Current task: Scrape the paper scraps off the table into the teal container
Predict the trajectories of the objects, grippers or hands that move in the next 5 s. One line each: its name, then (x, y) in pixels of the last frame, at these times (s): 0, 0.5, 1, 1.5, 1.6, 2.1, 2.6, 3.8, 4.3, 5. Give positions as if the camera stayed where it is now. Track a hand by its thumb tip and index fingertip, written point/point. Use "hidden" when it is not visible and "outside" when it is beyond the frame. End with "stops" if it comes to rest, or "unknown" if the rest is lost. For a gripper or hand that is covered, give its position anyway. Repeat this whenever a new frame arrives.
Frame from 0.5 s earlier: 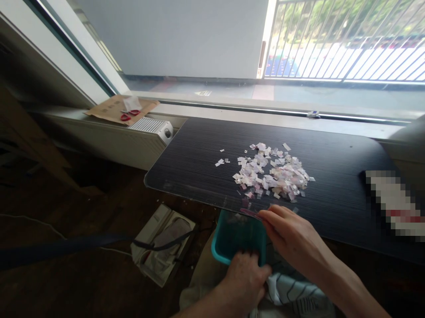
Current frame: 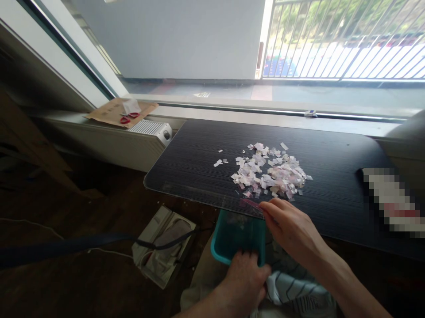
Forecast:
translucent pink plastic scraper: (252, 206) (263, 196) (260, 197) (265, 206) (267, 203) (259, 194) (265, 207) (276, 210) (272, 206) (274, 209)
right hand: (267, 213)/(259, 215) (275, 204)/(268, 205) (273, 205)/(266, 207) (275, 210)/(269, 212) (277, 208)/(270, 211) (271, 203)/(266, 204) (278, 212)/(273, 217) (286, 215)/(279, 218) stops

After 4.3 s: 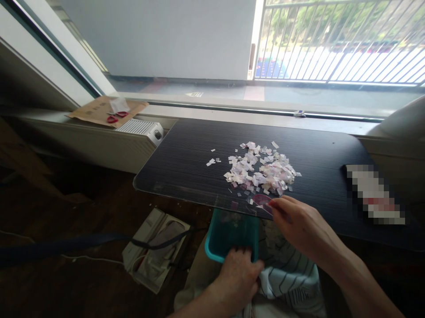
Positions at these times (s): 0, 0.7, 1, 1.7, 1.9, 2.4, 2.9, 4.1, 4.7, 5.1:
translucent pink plastic scraper: (264, 203) (266, 206) (281, 214) (267, 211) (281, 216) (297, 225) (276, 211) (244, 209) (253, 206) (249, 209)
right hand: (277, 210)/(270, 213) (278, 212)/(271, 215) (292, 219)/(287, 223) (281, 217)/(274, 224) (291, 221)/(285, 225) (309, 232)/(303, 236) (291, 221)/(283, 223) (263, 214)/(253, 215) (267, 213)/(259, 213) (264, 218)/(255, 221)

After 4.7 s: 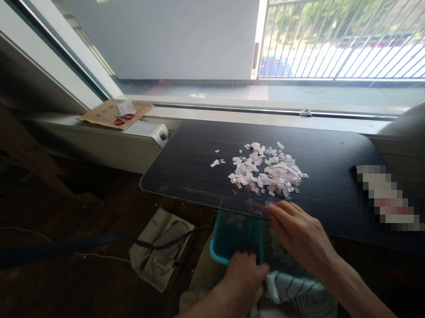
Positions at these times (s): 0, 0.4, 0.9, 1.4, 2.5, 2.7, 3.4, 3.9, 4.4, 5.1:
translucent pink plastic scraper: (258, 208) (254, 211) (294, 212) (275, 204) (249, 185) (247, 187) (254, 187) (253, 195) (269, 200) (262, 200)
right hand: (273, 216)/(264, 216) (270, 221)/(261, 223) (308, 224)/(301, 216) (284, 216)/(277, 211) (257, 193)/(252, 191) (255, 194)/(249, 194) (263, 193)/(259, 196) (263, 200)/(260, 206) (278, 206)/(273, 210) (275, 206)/(269, 210)

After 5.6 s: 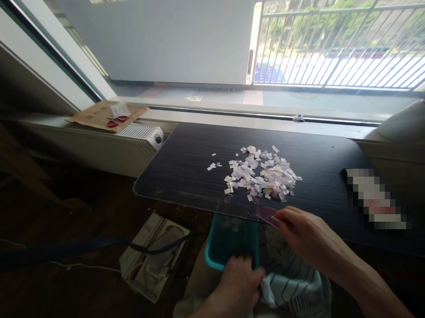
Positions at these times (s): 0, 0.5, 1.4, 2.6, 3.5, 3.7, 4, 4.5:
translucent pink plastic scraper: (268, 216) (257, 205) (269, 205) (294, 194) (296, 201) (298, 195) (291, 201) (293, 202)
right hand: (280, 219)/(275, 225) (268, 209)/(263, 215) (280, 210)/(273, 214) (304, 202)/(296, 203) (307, 207)/(300, 208) (309, 203)/(302, 203) (302, 210)/(294, 210) (303, 210)/(296, 210)

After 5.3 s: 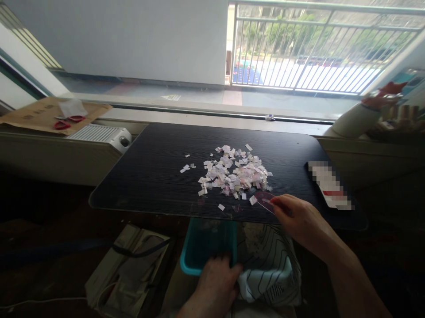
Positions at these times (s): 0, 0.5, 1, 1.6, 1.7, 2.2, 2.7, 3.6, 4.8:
translucent pink plastic scraper: (265, 201) (266, 208) (273, 196) (263, 199) (269, 206) (276, 231) (257, 201) (267, 222) (279, 201)
right hand: (274, 205)/(268, 207) (278, 212)/(272, 213) (282, 202)/(277, 203) (274, 204)/(269, 205) (277, 208)/(273, 211) (285, 232)/(283, 240) (265, 206)/(263, 211) (278, 227)/(274, 235) (288, 208)/(282, 204)

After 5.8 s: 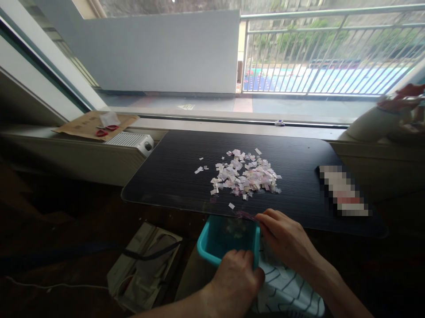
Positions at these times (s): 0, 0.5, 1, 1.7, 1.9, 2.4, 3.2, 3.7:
translucent pink plastic scraper: (247, 216) (282, 222) (244, 209) (268, 219) (256, 202) (247, 204) (232, 198) (224, 193)
teal plastic container: (229, 241) (237, 243) (220, 242) (208, 238) (212, 240) (216, 242) (218, 238) (218, 237)
left hand: (259, 283)/(253, 284) (267, 284)/(262, 286) (249, 285)/(245, 280) (232, 271)/(235, 270) (234, 276)/(237, 272) (235, 276)/(241, 272) (239, 276)/(240, 272) (242, 280)/(240, 272)
right hand: (262, 221)/(253, 224) (295, 234)/(287, 231) (255, 212)/(250, 215) (281, 226)/(274, 228) (266, 207)/(260, 208) (257, 207)/(254, 212) (239, 201)/(237, 204) (234, 195)/(231, 199)

